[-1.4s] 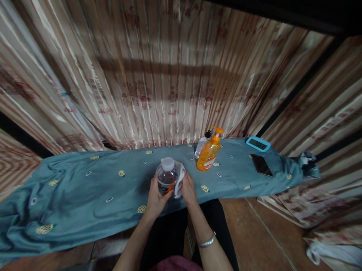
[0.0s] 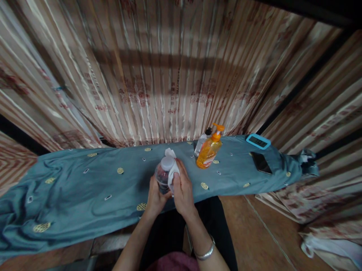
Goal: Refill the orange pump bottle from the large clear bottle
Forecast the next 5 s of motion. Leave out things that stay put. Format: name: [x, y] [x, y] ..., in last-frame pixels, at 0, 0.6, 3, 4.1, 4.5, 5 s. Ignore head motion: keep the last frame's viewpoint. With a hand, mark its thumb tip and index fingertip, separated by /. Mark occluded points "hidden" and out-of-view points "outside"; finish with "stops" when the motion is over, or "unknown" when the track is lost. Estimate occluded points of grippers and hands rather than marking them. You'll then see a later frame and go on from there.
large clear plastic bottle: [165, 176] [169, 175] [108, 168] [112, 168] [110, 165] [111, 164]
white wiping tissue: [173, 166] [177, 188] [187, 156] [140, 163] [175, 160] [192, 168]
left hand: [172, 188]/[161, 171] [170, 190]/[159, 172] [124, 175]/[107, 172] [126, 176]/[108, 173] [125, 175]/[107, 171] [126, 175]/[105, 170]
right hand: [175, 173]/[172, 159] [178, 179]/[172, 179] [180, 161]/[185, 156] [137, 176]/[136, 170] [177, 173]/[173, 166] [189, 180]/[189, 173]

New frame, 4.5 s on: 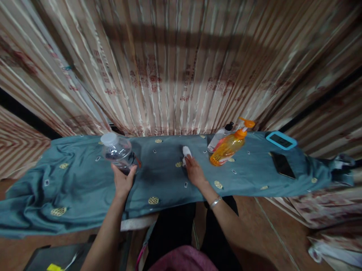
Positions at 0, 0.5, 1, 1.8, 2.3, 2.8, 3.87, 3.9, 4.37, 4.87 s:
white wiping tissue: [186, 154] [204, 163] [169, 166] [160, 185] [208, 176] [210, 170] [148, 160] [148, 159] [182, 147] [195, 141]
right hand: [188, 166]/[183, 159] [201, 175]/[200, 168] [164, 182]/[164, 173] [166, 201]/[158, 193] [215, 194]/[206, 182] [212, 184]/[207, 174] [152, 174]/[145, 167] [153, 172]/[146, 166] [183, 158]/[180, 152] [189, 150]/[190, 144]

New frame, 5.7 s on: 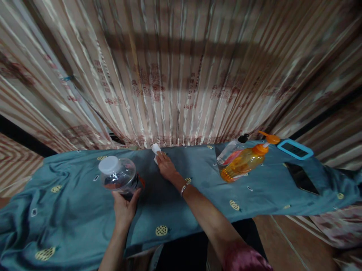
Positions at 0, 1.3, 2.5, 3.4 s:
large clear plastic bottle: [122, 178] [125, 173] [122, 169] [124, 168]
white wiping tissue: [156, 151] [177, 158] [213, 171] [151, 205]
left hand: [137, 188]/[122, 187] [141, 185]/[121, 177] [140, 183]/[118, 175] [140, 183]/[118, 174]
right hand: [159, 162]/[156, 157] [176, 173]/[172, 165] [217, 188]/[210, 177] [158, 228]/[150, 217]

